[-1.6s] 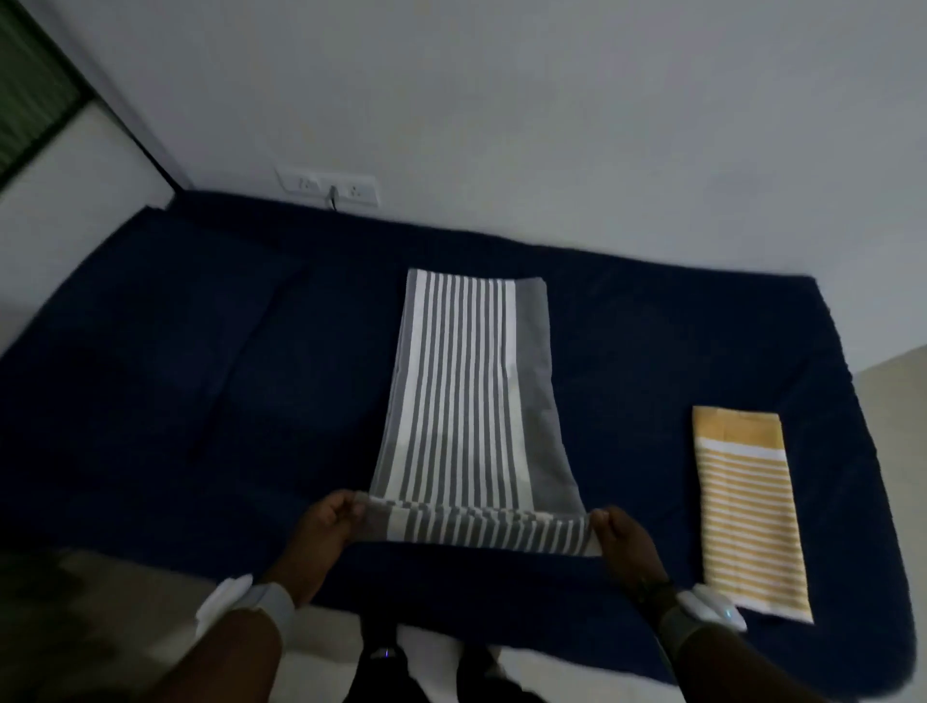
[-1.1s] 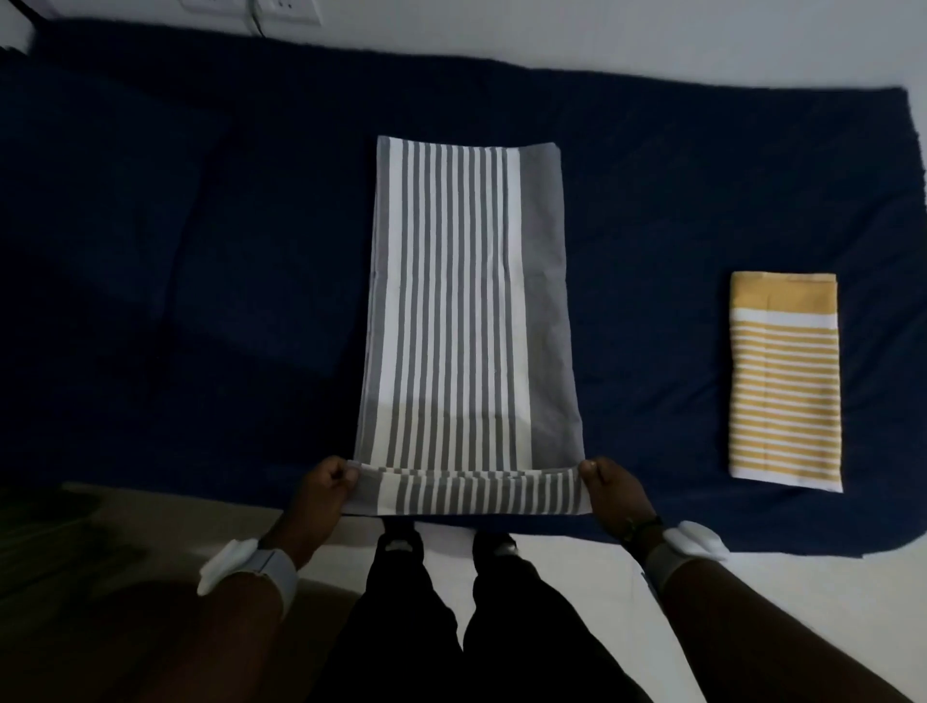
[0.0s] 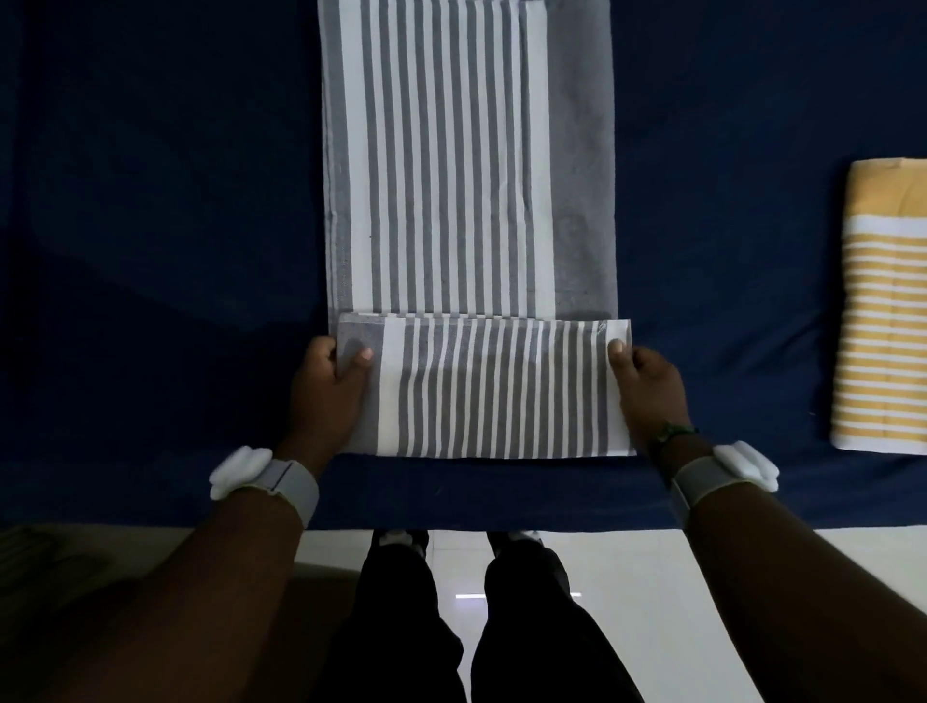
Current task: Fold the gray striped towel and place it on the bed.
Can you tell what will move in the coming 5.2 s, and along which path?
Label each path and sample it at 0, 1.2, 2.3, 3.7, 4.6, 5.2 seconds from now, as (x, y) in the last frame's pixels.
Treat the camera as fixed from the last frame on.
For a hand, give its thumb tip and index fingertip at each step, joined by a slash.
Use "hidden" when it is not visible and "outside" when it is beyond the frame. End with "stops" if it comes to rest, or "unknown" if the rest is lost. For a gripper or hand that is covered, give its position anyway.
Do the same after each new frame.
gray striped towel: (472, 232) (467, 239) (467, 235) (467, 220) stops
left hand: (365, 354)/(359, 357) (342, 374)/(339, 383) (394, 450)/(393, 380) (343, 346)/(336, 336) (338, 258)/(332, 252) (334, 269)/(333, 282)
right hand: (614, 350)/(612, 377) (615, 357)/(611, 363) (535, 443)/(565, 363) (617, 349)/(629, 340) (598, 262)/(600, 273) (598, 283)/(601, 294)

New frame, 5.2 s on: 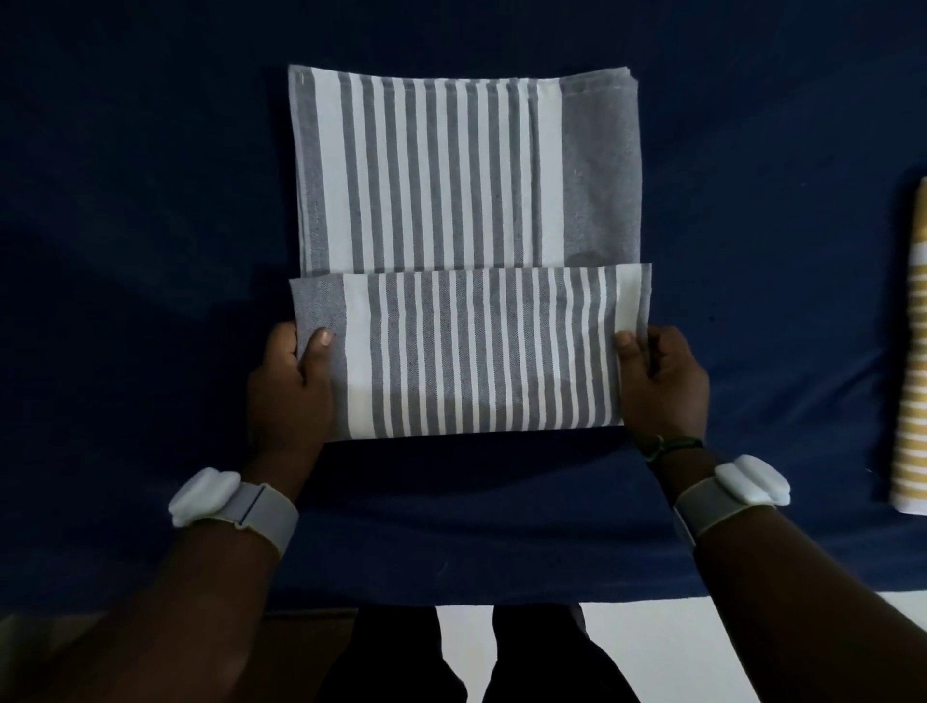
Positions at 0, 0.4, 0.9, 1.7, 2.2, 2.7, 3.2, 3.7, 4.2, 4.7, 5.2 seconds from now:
gray striped towel: (472, 258) (471, 258) (472, 262) (473, 284) (480, 358) (483, 294) (481, 281) (480, 280) (478, 283) (480, 285) (481, 309)
left hand: (319, 330)/(319, 341) (355, 346)/(335, 311) (416, 421)/(385, 336) (335, 434)/(339, 399) (328, 478)/(326, 458) (301, 245)/(293, 230) (322, 211)/(317, 227) (465, 295)/(461, 244) (399, 301)/(358, 230) (365, 284)/(298, 224) (352, 300)/(350, 261)
right hand: (629, 335)/(632, 346) (614, 327)/(651, 315) (515, 431)/(565, 325) (626, 427)/(627, 387) (645, 461)/(650, 458) (675, 248)/(685, 247) (634, 217)/(651, 228) (470, 286)/(471, 230) (534, 309)/(596, 227) (597, 270)/(667, 233) (606, 321)/(618, 303)

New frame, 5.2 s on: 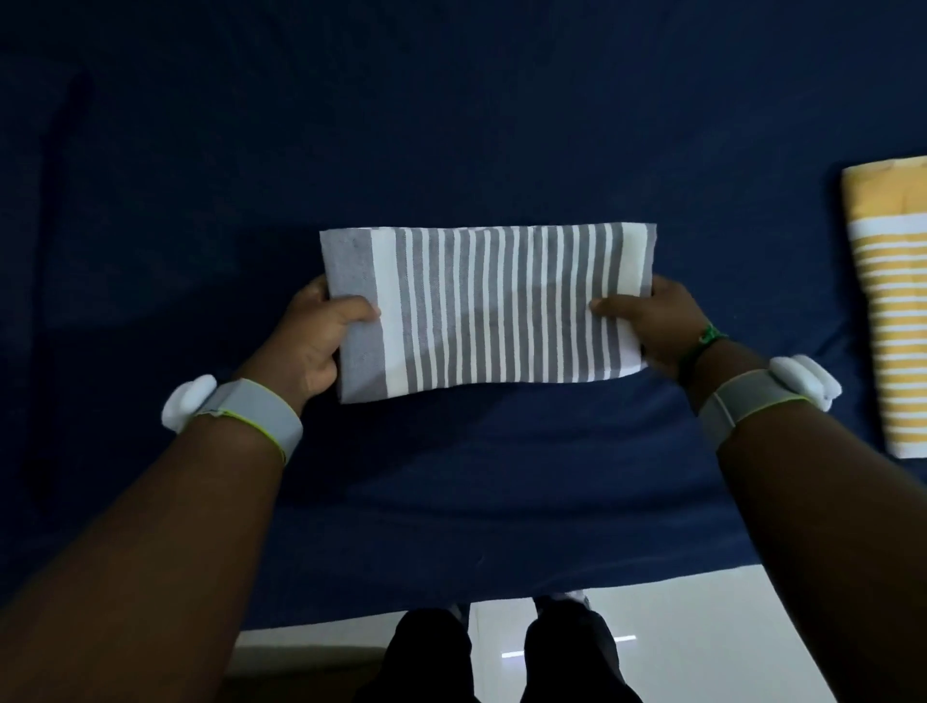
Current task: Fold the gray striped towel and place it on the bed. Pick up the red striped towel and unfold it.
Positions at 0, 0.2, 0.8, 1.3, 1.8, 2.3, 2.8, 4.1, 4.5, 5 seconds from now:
gray striped towel: (488, 307) (512, 336) (661, 358) (840, 313) outside outside outside outside stops
left hand: (381, 310)/(376, 280) (388, 299)/(387, 281) (577, 248)/(583, 240) (818, 163)/(820, 160) outside outside outside/(916, 170) outside outside (727, 505)/(739, 441)
right hand: (594, 307)/(601, 291) (623, 347)/(634, 323) (779, 400)/(780, 377) outside/(921, 392) outside outside outside (879, 406)/outside (920, 390)/outside (815, 550)/(855, 491)

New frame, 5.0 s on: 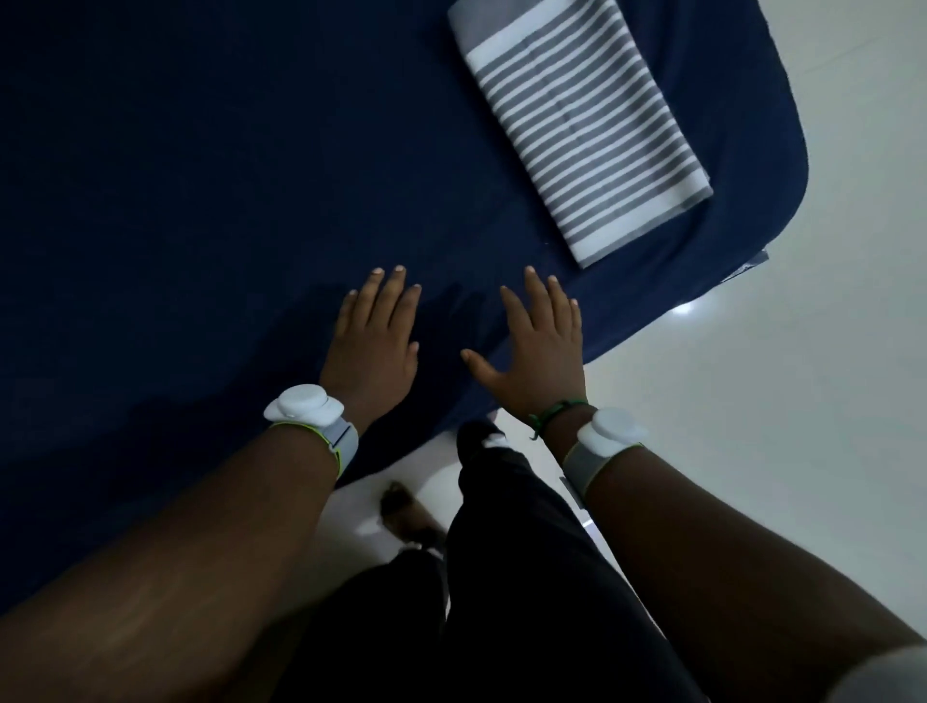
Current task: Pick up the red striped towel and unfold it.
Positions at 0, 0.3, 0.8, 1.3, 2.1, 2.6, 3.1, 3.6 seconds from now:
left hand: (409, 354)/(404, 298) (323, 504)/(302, 429) outside outside outside outside outside outside
right hand: (464, 362)/(504, 302) (378, 529)/(423, 443) outside outside outside outside outside outside

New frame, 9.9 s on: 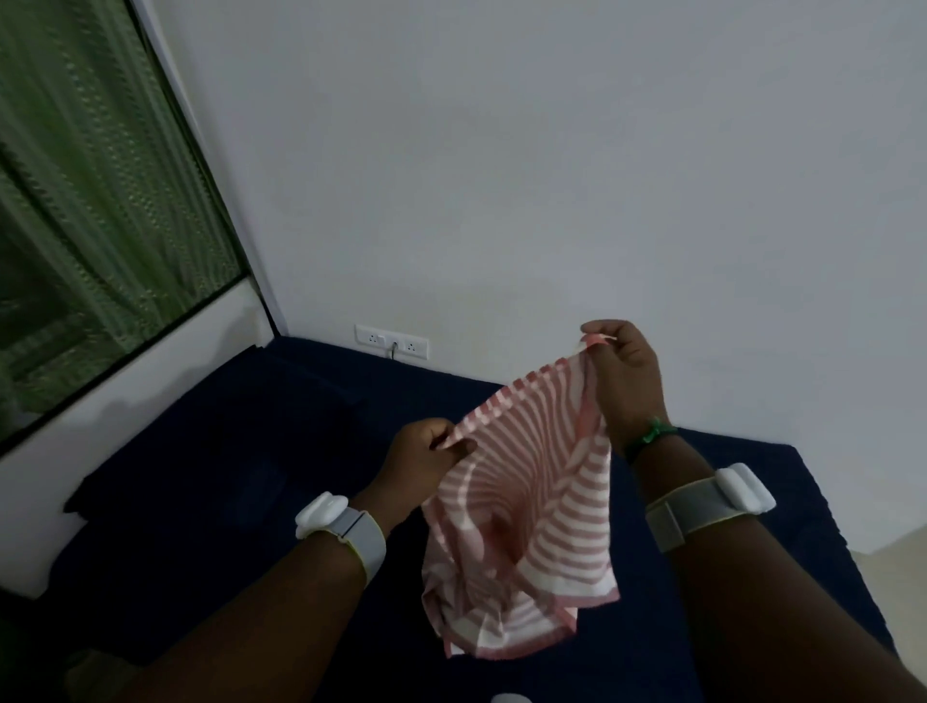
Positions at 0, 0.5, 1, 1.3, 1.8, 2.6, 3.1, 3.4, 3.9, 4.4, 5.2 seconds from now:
red striped towel: (521, 507) (426, 503) (416, 497) (388, 497) (430, 480) (486, 502) (481, 524) (497, 496) (477, 509) (493, 490) (474, 502)
left hand: (474, 444)/(453, 461) (446, 413)/(432, 408) (428, 390)/(435, 386) (415, 411)/(408, 404) (400, 426)/(399, 429) (470, 438)/(458, 453) (492, 420)/(477, 425) (462, 431)/(446, 435) (478, 426)/(479, 429) (450, 420)/(436, 418) (488, 392)/(498, 396)
right hand: (596, 349)/(582, 335) (482, 374)/(475, 375) (435, 393)/(439, 360) (425, 393)/(429, 396) (498, 380)/(494, 385) (559, 387)/(554, 383) (506, 416)/(508, 414) (581, 378)/(576, 383) (480, 429)/(484, 394) (558, 383)/(560, 388) (494, 390)/(504, 369)

